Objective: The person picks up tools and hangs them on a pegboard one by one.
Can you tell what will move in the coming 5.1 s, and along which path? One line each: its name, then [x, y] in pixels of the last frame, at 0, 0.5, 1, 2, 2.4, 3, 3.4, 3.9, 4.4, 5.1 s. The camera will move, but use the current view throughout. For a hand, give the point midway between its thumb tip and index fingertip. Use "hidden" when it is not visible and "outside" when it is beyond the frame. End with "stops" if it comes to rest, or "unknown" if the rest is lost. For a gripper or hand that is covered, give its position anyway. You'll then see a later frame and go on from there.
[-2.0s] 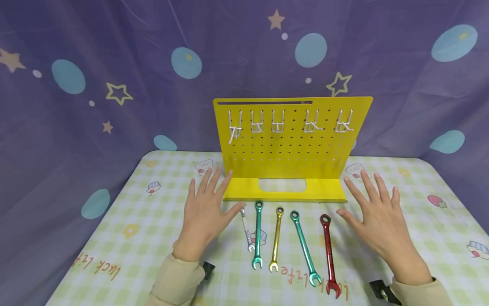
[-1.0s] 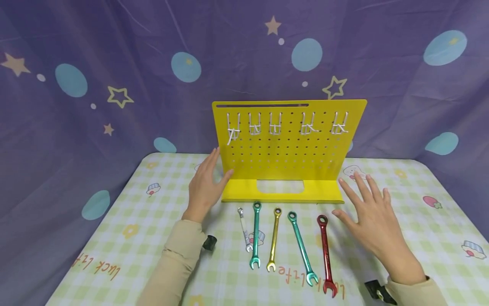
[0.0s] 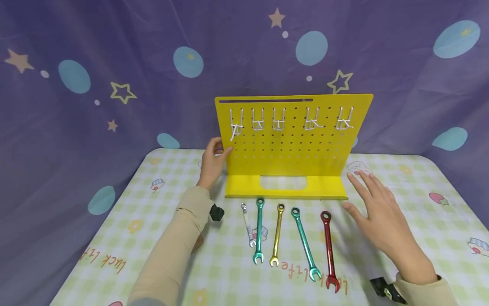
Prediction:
red wrench: [329, 251] [329, 251] [329, 251] [329, 251] [339, 250] [340, 246] [337, 228] [335, 208] [341, 187] [346, 163]
right hand: [338, 188] [334, 197] [329, 218] [322, 235] [323, 238] [326, 235] [325, 217] [327, 199] [335, 179] [340, 153]

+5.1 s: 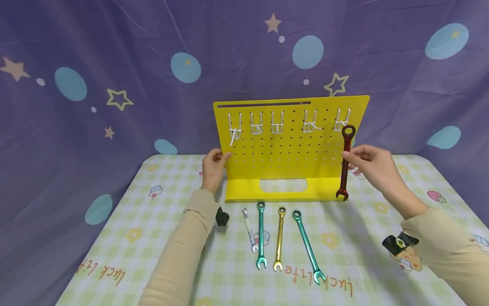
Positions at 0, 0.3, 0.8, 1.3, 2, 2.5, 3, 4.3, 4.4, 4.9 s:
red wrench: [345, 164] [346, 161] [347, 159] [344, 155] [338, 149] [335, 147] stops
right hand: [339, 155] [341, 152] [340, 150] [337, 146] [333, 142] [329, 149] [321, 174] [299, 229] stops

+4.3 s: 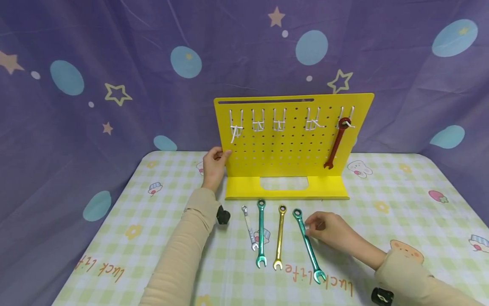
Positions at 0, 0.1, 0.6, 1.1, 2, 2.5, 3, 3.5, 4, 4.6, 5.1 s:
larger green wrench: [308, 245] [308, 245] [309, 245] [312, 243] [314, 231] [317, 213] [326, 192] [328, 174] [330, 161] [326, 156] [323, 153]
right hand: [300, 229] [299, 229] [297, 231] [297, 235] [300, 222] [305, 206] [316, 185] [319, 166] [320, 153] [318, 149] [314, 147]

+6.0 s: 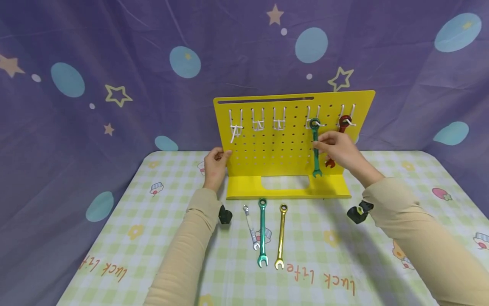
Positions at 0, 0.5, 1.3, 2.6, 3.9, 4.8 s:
right hand: [308, 143] [309, 142] [318, 148] [355, 141] [345, 138] [345, 138]

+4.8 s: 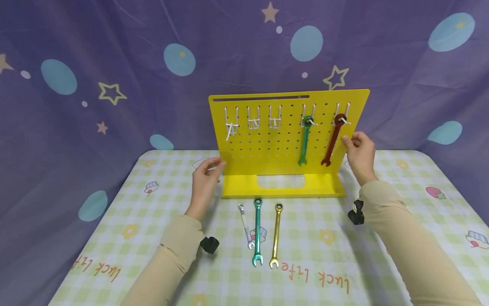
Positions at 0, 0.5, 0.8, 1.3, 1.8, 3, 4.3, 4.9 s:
gold wrench: [277, 235] [277, 235] [277, 235] [277, 235] [277, 236] [283, 229] [275, 179] [273, 158]
left hand: [218, 160] [250, 187] [262, 204] [274, 220] [275, 223] [283, 225] [273, 173] [271, 154]

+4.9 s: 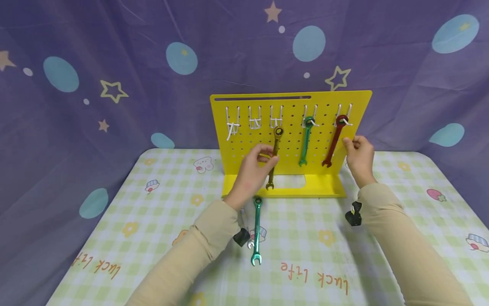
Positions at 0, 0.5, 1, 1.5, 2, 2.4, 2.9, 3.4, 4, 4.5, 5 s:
gold wrench: [274, 158] [273, 152] [273, 149] [273, 147] [272, 144] [273, 141] stops
left hand: [271, 155] [270, 148] [270, 145] [270, 140] [268, 141] [265, 145] [262, 163] [257, 186] [252, 210] [253, 215] [258, 218]

